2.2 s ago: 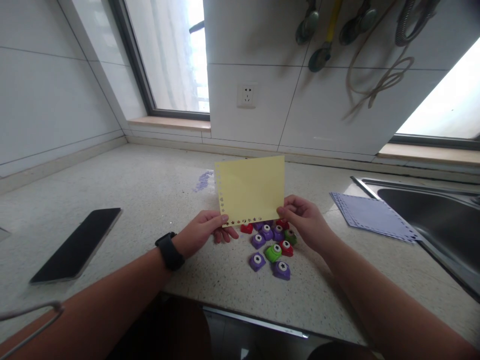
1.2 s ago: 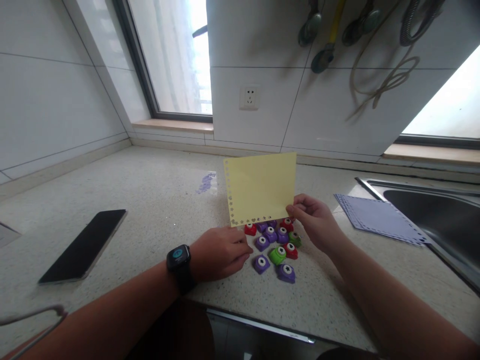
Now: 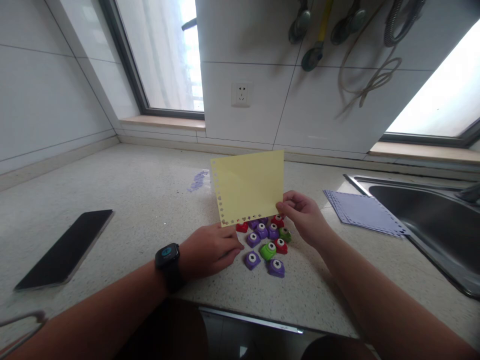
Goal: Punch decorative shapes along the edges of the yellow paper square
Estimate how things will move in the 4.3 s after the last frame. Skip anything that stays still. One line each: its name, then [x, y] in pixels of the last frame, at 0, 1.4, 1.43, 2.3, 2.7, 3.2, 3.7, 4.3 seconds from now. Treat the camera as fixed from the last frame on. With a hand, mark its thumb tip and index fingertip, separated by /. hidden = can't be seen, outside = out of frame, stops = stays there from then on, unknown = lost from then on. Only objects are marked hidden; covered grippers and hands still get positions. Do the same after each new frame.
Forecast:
yellow paper square: [248, 187] [233, 203] [233, 202] [213, 184] [216, 185] [217, 186] [218, 186] [223, 189]
red craft punch: [241, 227] hidden hidden [243, 224] [252, 219] [262, 205] [262, 212] [262, 212]
left hand: [238, 251]/[242, 252] [227, 223]/[230, 227] [227, 221]/[230, 225] [217, 202]/[216, 204] [218, 203]/[218, 206] [219, 205]/[219, 207] [221, 206]/[220, 208] [224, 210]/[223, 215]
right hand: [276, 205]/[280, 205] [271, 208]/[273, 208] [271, 207]/[273, 207] [246, 230]/[240, 225] [247, 226]/[249, 218] [260, 208]/[258, 203] [256, 219]/[254, 211] [256, 218]/[249, 204]

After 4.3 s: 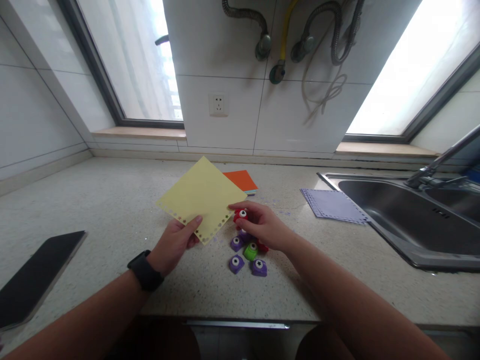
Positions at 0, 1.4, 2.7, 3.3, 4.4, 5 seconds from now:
yellow paper square: [203, 197] [216, 222] [214, 232] [215, 230] [213, 225] [214, 221]
red craft punch: [241, 215] [258, 199] [265, 205] [264, 206] [255, 209] [253, 210]
left hand: [204, 218]/[205, 222] [209, 226]/[210, 222] [204, 223]/[205, 223] [204, 223]/[205, 222] [206, 226]/[206, 224] [206, 221]/[207, 216]
right hand: [235, 222]/[229, 209] [260, 201]/[256, 189] [264, 222]/[265, 197] [263, 222]/[264, 198] [254, 214]/[251, 204] [251, 210]/[248, 210]

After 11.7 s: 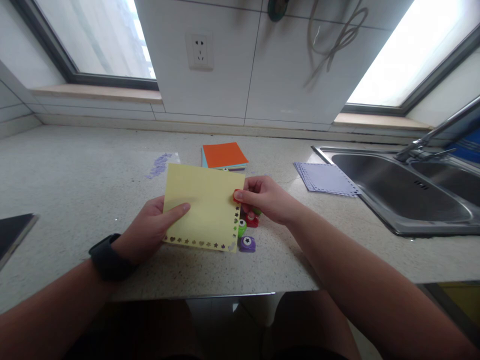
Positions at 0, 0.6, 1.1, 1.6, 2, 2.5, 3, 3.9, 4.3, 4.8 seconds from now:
yellow paper square: [203, 207] [203, 207] [205, 211] [208, 219] [210, 221] [210, 221] [210, 221] [194, 196] [188, 190] [190, 192]
red craft punch: [238, 195] [256, 173] [256, 179] [255, 181] [255, 184] [254, 185] [253, 186] stops
green craft punch: [242, 227] [242, 227] [242, 227] [242, 227] [242, 227] [242, 227] [242, 227] [242, 227] [236, 228] [237, 205]
left hand: [193, 207]/[196, 201] [193, 206]/[196, 200] [193, 209]/[198, 202] [194, 213]/[199, 205] [195, 213]/[201, 206] [196, 213]/[201, 206] [196, 213]/[201, 206] [183, 197]/[185, 188] [179, 193]/[180, 185] [180, 193]/[181, 185]
right hand: [232, 195]/[244, 202] [254, 166]/[252, 175] [253, 175]/[254, 185] [253, 178]/[255, 185] [253, 179]/[255, 191] [252, 180]/[253, 189] [251, 182]/[252, 191] [252, 183]/[256, 189] [241, 233]/[236, 225] [239, 208]/[242, 202]

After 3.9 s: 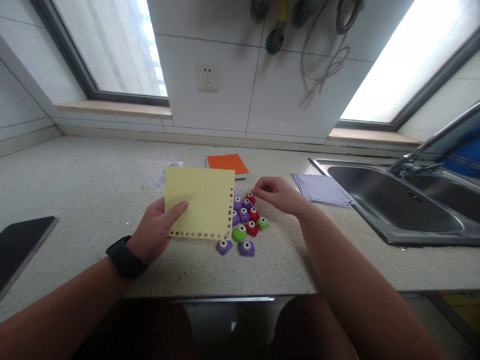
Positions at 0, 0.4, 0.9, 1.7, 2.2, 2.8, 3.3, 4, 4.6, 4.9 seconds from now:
yellow paper square: [199, 203] [195, 198] [196, 199] [202, 207] [206, 207] [206, 214] stops
green craft punch: [239, 233] [237, 233] [238, 211] [255, 183] [258, 174] [261, 179] [260, 186] stops
right hand: [252, 193]/[255, 198] [241, 238]/[237, 231] [240, 215]/[243, 209] [253, 184]/[252, 178] [255, 184]/[262, 170] [256, 199]/[270, 174] [256, 206]/[268, 179] stops

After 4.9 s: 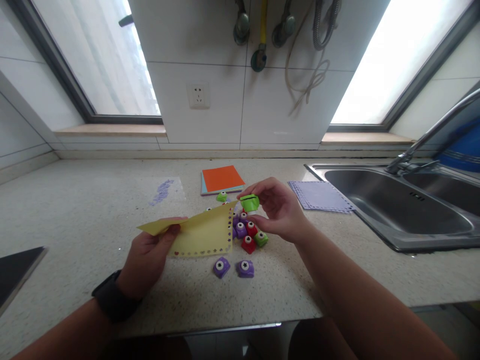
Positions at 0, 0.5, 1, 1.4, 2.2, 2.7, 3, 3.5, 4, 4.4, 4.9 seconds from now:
green craft punch: [250, 203] [245, 206] [239, 206] [237, 210] [234, 214] stops
right hand: [248, 224]/[256, 197] [244, 224]/[250, 199] [238, 215]/[237, 201] [236, 210]/[236, 211] [233, 213]/[238, 219] stops

